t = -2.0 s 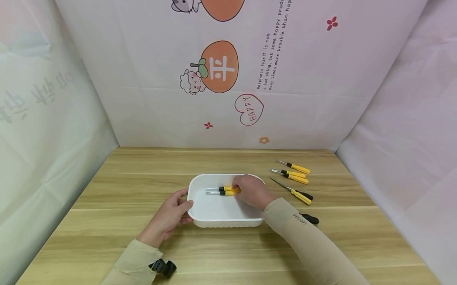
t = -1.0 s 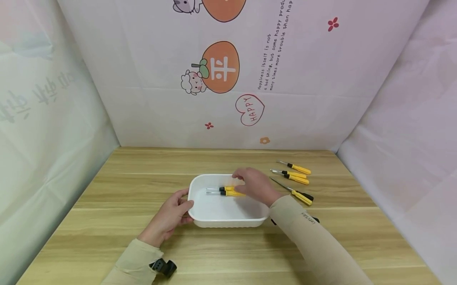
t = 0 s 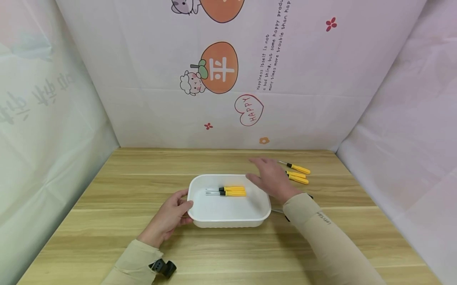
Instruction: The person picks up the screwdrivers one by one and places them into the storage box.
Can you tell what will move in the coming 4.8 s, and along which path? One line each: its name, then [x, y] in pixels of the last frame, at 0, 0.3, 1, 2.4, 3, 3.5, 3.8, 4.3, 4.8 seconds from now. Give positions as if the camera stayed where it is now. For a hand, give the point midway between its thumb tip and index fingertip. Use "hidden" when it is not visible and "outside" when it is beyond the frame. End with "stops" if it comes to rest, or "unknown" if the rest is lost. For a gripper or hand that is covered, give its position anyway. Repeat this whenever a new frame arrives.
right hand: [252, 168] [259, 166] [274, 164] [294, 168] [296, 174] [297, 177] [296, 178] [298, 180] [299, 182]

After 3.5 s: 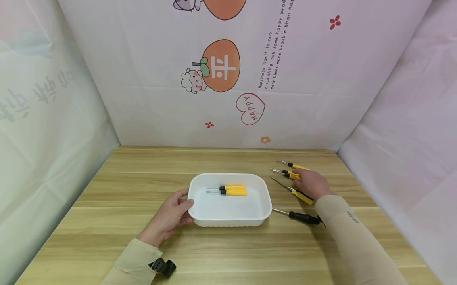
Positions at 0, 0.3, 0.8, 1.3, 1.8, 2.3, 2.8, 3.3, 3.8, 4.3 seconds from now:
small yellow screwdriver with black collar: [293, 177] [293, 176] [292, 177] [293, 179] [293, 179] [292, 180] [289, 177] [286, 175] [281, 173] [275, 171]
right hand: [298, 177] [298, 178] [299, 180] [300, 182] [300, 185] [299, 186] [295, 181] [293, 177] [286, 175] [281, 173]

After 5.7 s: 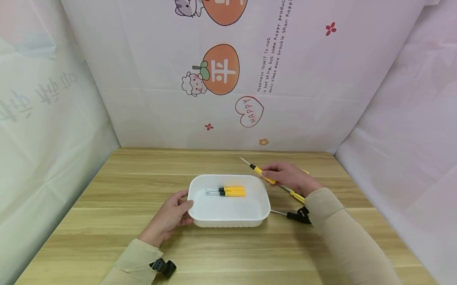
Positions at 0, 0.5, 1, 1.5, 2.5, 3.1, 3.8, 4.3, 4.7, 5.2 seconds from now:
small yellow screwdriver with black collar: [258, 170] [249, 173] [239, 177] [233, 181] [228, 190] [228, 195] stops
right hand: [265, 173] [256, 175] [246, 180] [240, 184] [237, 192] [236, 196] stops

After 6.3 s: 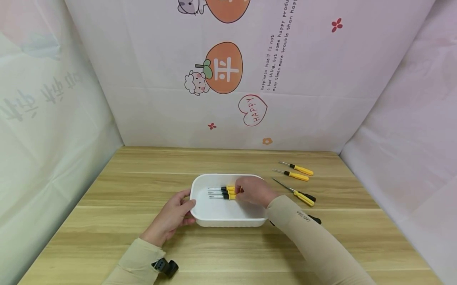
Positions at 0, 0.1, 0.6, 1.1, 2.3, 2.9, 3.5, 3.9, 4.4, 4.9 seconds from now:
right hand: [242, 197] [241, 197] [241, 197] [241, 197] [243, 187] [251, 174] [265, 168] [274, 166] [282, 165] [289, 166]

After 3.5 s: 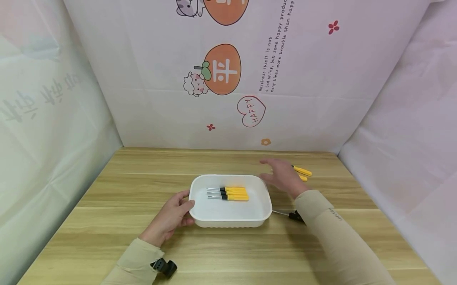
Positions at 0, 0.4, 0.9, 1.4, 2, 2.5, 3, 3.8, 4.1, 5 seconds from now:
small yellow screwdriver with black collar: [302, 178] [302, 178] [302, 178] [302, 178] [302, 178] [289, 173] [290, 174] [291, 176] [292, 177] [292, 180]
right hand: [264, 169] [272, 167] [280, 166] [287, 167] [291, 169] [294, 172] [295, 176] [299, 183] stops

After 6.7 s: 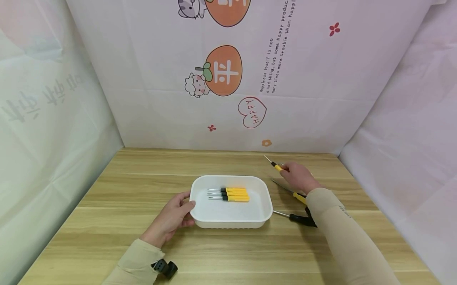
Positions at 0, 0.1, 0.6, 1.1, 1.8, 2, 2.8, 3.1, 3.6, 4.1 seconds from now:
small yellow screwdriver with black collar: [278, 168] [278, 168] [273, 165] [268, 165] [261, 166] [258, 166] [248, 174] [243, 178] [239, 185] [235, 191]
right hand: [285, 170] [284, 169] [278, 168] [274, 169] [268, 170] [265, 170] [256, 178] [251, 182] [247, 187] [243, 194]

